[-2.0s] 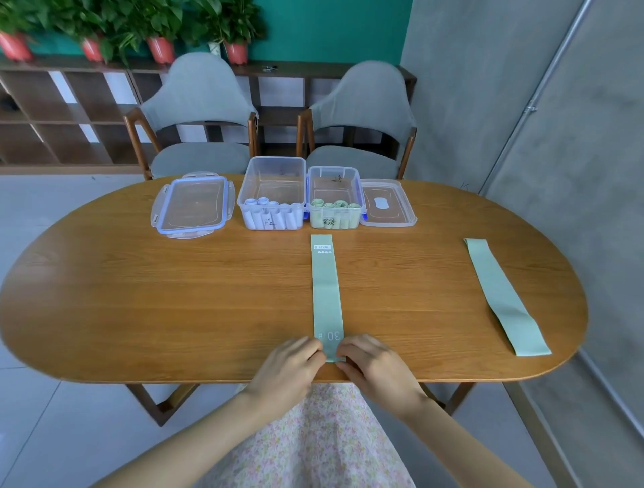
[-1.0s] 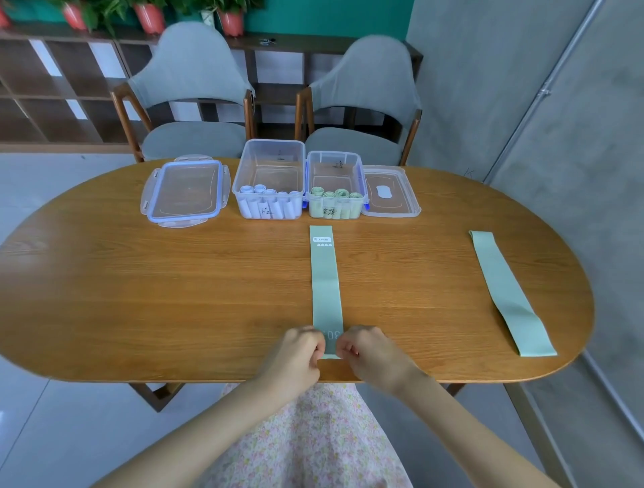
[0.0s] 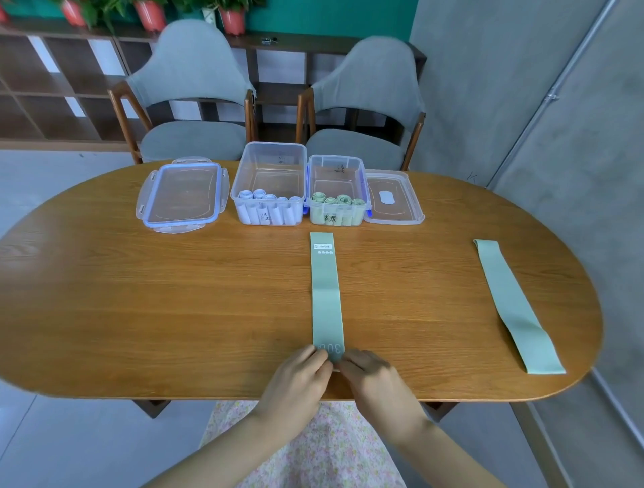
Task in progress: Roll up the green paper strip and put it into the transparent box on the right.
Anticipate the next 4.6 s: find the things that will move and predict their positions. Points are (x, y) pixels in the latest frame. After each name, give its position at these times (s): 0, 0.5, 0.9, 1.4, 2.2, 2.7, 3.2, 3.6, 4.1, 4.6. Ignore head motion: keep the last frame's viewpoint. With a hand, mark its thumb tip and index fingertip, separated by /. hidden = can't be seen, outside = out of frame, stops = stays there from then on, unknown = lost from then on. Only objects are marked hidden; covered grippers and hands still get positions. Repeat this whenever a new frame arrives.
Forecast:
green strip with white print: (327, 298) (327, 297) (326, 297) (325, 292) (326, 282) (324, 273) (324, 269) (327, 307) (322, 303) (323, 294)
left hand: (300, 394)/(320, 395) (305, 360)/(319, 363) (324, 364)/(324, 370) (312, 340)/(321, 343) (323, 323)/(324, 324) (323, 301)/(321, 302) (317, 292)/(316, 288) (310, 337)/(315, 327) (312, 320)/(313, 328) (311, 302)/(314, 312)
right hand: (353, 393)/(337, 380) (350, 352)/(340, 354) (339, 368)/(339, 367) (335, 354)/(335, 349) (339, 317)/(340, 318) (337, 301)/(333, 299) (337, 301)/(332, 291) (329, 353)/(333, 344) (332, 327)/(334, 332) (332, 307)/(334, 314)

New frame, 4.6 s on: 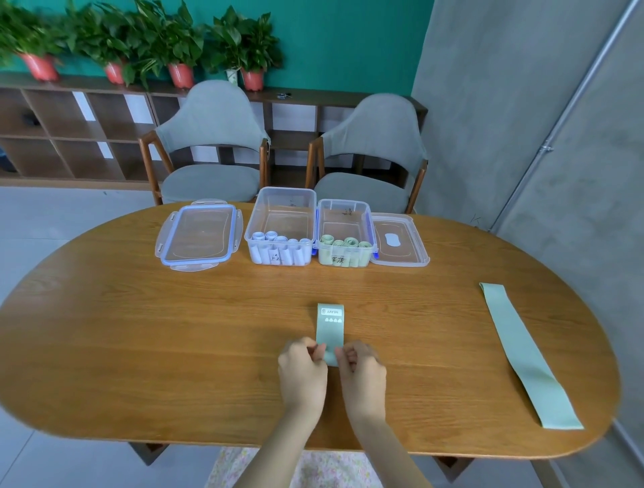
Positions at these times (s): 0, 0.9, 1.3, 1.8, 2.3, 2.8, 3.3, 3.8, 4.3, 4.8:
green strip with white print: (330, 336) (331, 316) (329, 306) (330, 294) (342, 295) (343, 266) (360, 209) (361, 236) (365, 239) (366, 239)
left hand: (318, 344)/(322, 355) (323, 317)/(322, 314) (325, 306)/(324, 297) (331, 294)/(326, 298) (351, 285)/(347, 294) (341, 260)/(345, 271) (333, 217)/(334, 208) (353, 239)/(326, 205) (352, 241)/(323, 214) (352, 240)/(322, 214)
right hand: (339, 350)/(342, 357) (340, 316)/(336, 317) (341, 298)/(336, 301) (341, 286)/(334, 285) (350, 281)/(342, 300) (348, 263)/(337, 272) (365, 207)/(366, 207) (367, 237)/(355, 237) (363, 241)/(354, 240) (362, 238)/(355, 238)

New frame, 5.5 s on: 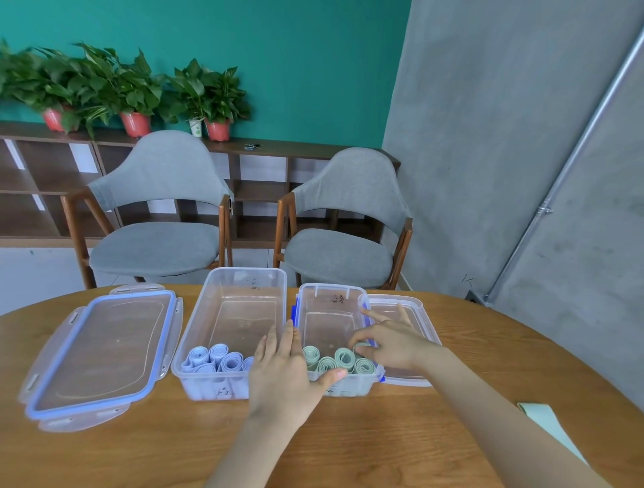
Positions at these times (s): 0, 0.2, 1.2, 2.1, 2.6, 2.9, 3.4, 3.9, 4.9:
plain green strip: (556, 435) (556, 435) (556, 435) outside outside hidden outside outside outside
left hand: (344, 370)/(295, 317) (346, 370)/(294, 318) (353, 357)/(317, 317) (525, 413)/(536, 415) (570, 338)/(567, 321) (435, 280)/(448, 265) (278, 436)/(294, 435) (286, 412)/(303, 412) (304, 414)/(309, 408)
right hand: (356, 343)/(348, 348) (357, 345)/(345, 351) (391, 344)/(378, 320) outside/(597, 470) outside outside outside outside outside

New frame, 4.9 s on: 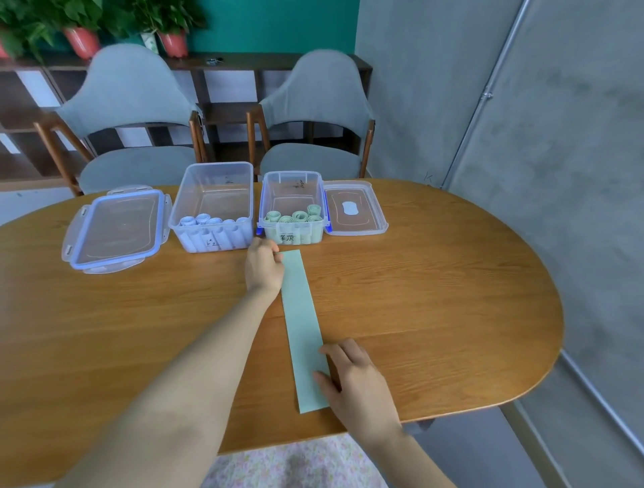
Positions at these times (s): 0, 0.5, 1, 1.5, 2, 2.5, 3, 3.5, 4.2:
plain green strip: (304, 329) (301, 323) (300, 334) (297, 346) (297, 341) (297, 335) (297, 332) stops
left hand: (273, 256)/(277, 253) (281, 262)/(282, 254) (320, 428)/(317, 405) (266, 435)/(284, 440) (281, 406)/(288, 417) (280, 451)/(294, 438) (286, 432)/(294, 425) (285, 401)/(292, 406) (290, 386)/(294, 385)
right hand: (316, 373)/(320, 351) (290, 378)/(289, 343) (332, 401)/(328, 401) (319, 421)/(318, 416) (332, 401)/(326, 412) (331, 422)/(310, 416) (325, 408)/(323, 417) (329, 418)/(302, 405) (314, 385)/(317, 390)

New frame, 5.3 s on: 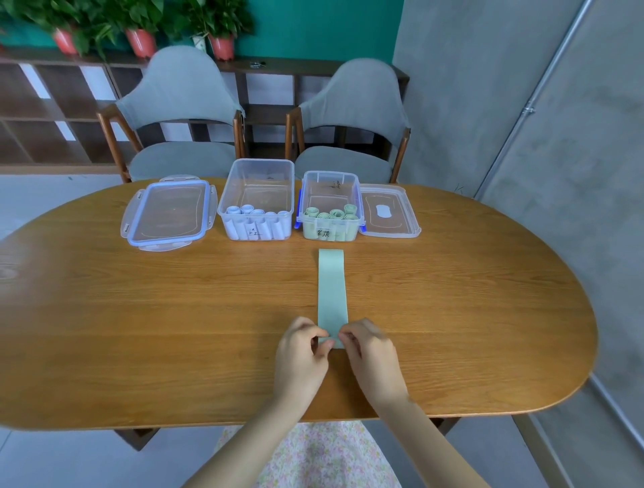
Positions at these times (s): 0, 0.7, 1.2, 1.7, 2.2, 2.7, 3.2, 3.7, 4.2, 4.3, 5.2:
plain green strip: (332, 300) (333, 283) (334, 274) (334, 325) (333, 321) (330, 308) (328, 312) (329, 318) (329, 302) (330, 306) (327, 291)
left hand: (330, 339)/(329, 340) (330, 301)/(326, 305) (328, 279)/(324, 285) (320, 344)/(321, 332) (327, 324)/(327, 325) (325, 310)/(321, 305) (322, 315)/(318, 304) (322, 314)/(312, 298) (324, 307)/(327, 294) (331, 299)/(331, 296) (328, 287)/(337, 294)
right hand: (342, 335)/(342, 336) (342, 312)/(339, 309) (342, 294)/(342, 284) (341, 348)/(339, 352) (344, 316)/(342, 326) (336, 305)/(337, 297) (339, 311)/(340, 315) (339, 320)/(342, 314) (330, 300)/(328, 294) (332, 295)/(329, 290) (335, 280)/(333, 301)

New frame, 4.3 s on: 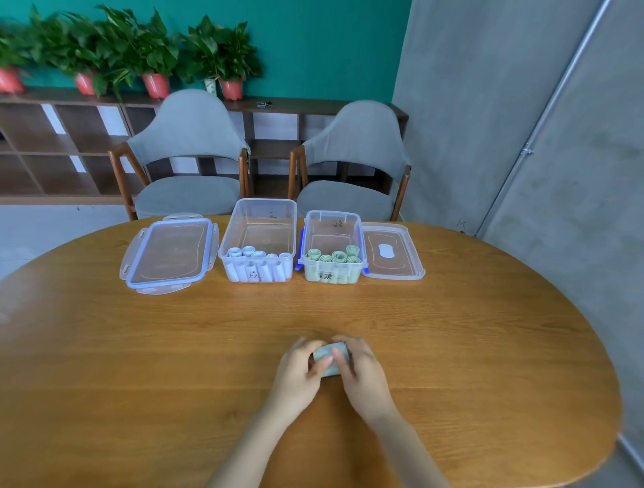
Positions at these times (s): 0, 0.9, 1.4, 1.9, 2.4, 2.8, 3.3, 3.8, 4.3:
plain green strip: (331, 358) (328, 351) (323, 338) (344, 213) (326, 245) (325, 247) stops
left hand: (332, 351)/(332, 347) (330, 345)/(338, 351) (315, 322)/(327, 344) (317, 250)/(299, 228) (322, 262)/(303, 253) (323, 271)/(303, 256) stops
right hand: (333, 347)/(330, 340) (336, 340)/(335, 360) (333, 332)/(327, 349) (347, 212)/(356, 220) (328, 250)/(341, 248) (323, 252)/(328, 259) (323, 255)/(313, 249) stops

